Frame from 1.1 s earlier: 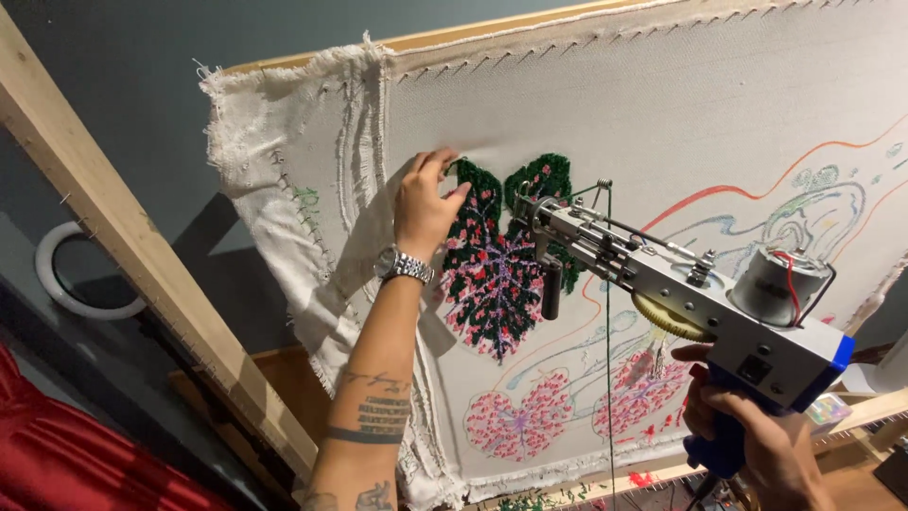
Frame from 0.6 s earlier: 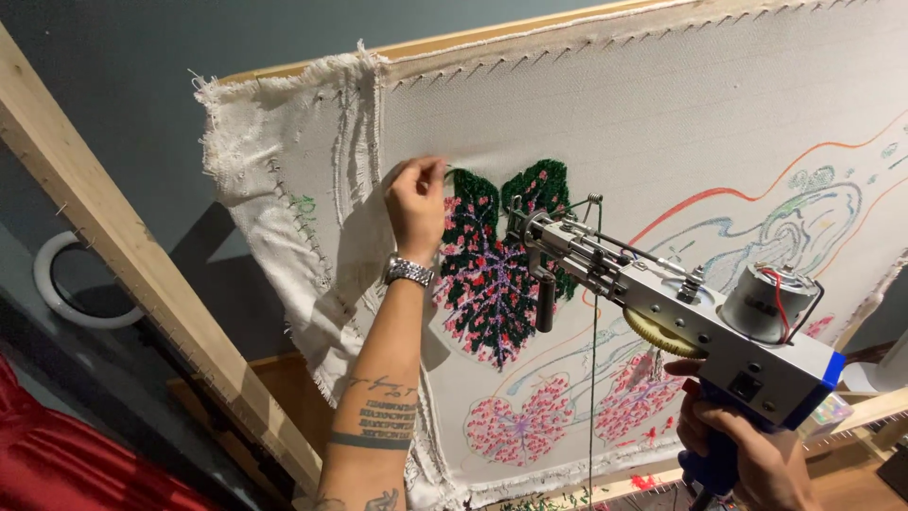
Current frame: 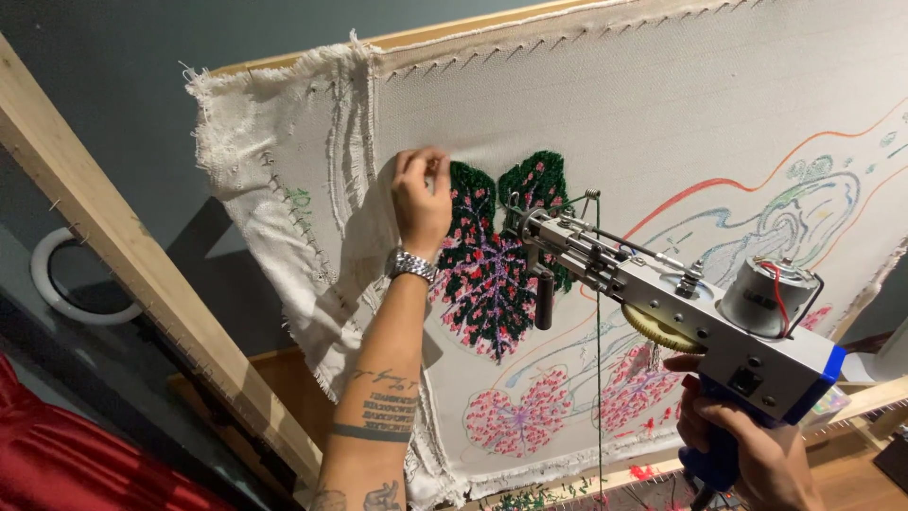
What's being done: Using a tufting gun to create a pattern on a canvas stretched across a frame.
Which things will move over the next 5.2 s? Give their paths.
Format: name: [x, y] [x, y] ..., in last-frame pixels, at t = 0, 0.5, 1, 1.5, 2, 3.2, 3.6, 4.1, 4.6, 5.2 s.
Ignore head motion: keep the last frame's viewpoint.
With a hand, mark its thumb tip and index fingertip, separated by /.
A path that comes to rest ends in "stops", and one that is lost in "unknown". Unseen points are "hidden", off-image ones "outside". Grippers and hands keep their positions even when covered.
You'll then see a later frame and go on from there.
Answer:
silver and blue tufting gun: [690, 324] [686, 322] [690, 323] [686, 325] [648, 307] [578, 288] [559, 283] [605, 281] [557, 262] [552, 264]
dark green yarn strand: [599, 369] [599, 369] [599, 369] [599, 369] [554, 372] [526, 366] [515, 376] [537, 370] [521, 375] [521, 345]
left hand: [446, 159]/[443, 158] [452, 167]/[447, 165] [467, 197]/[450, 186] [448, 190]/[446, 188] [485, 260]/[482, 259] [516, 265]/[506, 273] [502, 264]/[492, 276] [518, 271]/[517, 265] [503, 252]/[502, 259] [497, 243]/[488, 249]
right hand: [700, 406]/[673, 369] [698, 406]/[675, 370] [701, 409]/[678, 369] [699, 411]/[676, 374] [665, 389]/[645, 359] [582, 358]/[582, 336] [565, 351]/[565, 330] [607, 356]/[598, 334] [557, 332]/[551, 314] [541, 320]/[538, 311]

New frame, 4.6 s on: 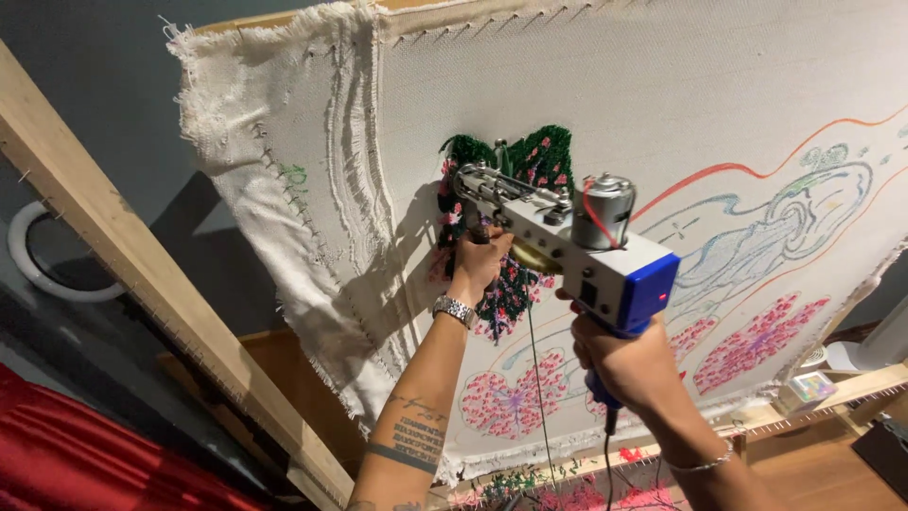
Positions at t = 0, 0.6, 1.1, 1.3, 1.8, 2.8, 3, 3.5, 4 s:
silver and blue tufting gun: [572, 248] [566, 250] [576, 248] [572, 252] [562, 269] [574, 265] [573, 264] [585, 256] [592, 249]
dark green yarn strand: [536, 369] [539, 344] [544, 344] [545, 347] [528, 359] [538, 351] [546, 353] [548, 345] [546, 340]
left hand: [512, 237]/[511, 243] [504, 227]/[495, 233] [506, 220]/[496, 221] [510, 230]/[506, 226] [475, 229]/[488, 230] [473, 219]/[480, 226] [494, 229]/[487, 227] [496, 221]/[497, 222] [475, 208]/[483, 212]
right hand: [575, 324]/[568, 304] [558, 310]/[554, 301] [560, 306]/[557, 297] [560, 312]/[556, 302] [563, 335]/[565, 317] [557, 324]/[550, 312] [557, 324]/[551, 315] [564, 320]/[559, 309] [569, 312]/[564, 303]

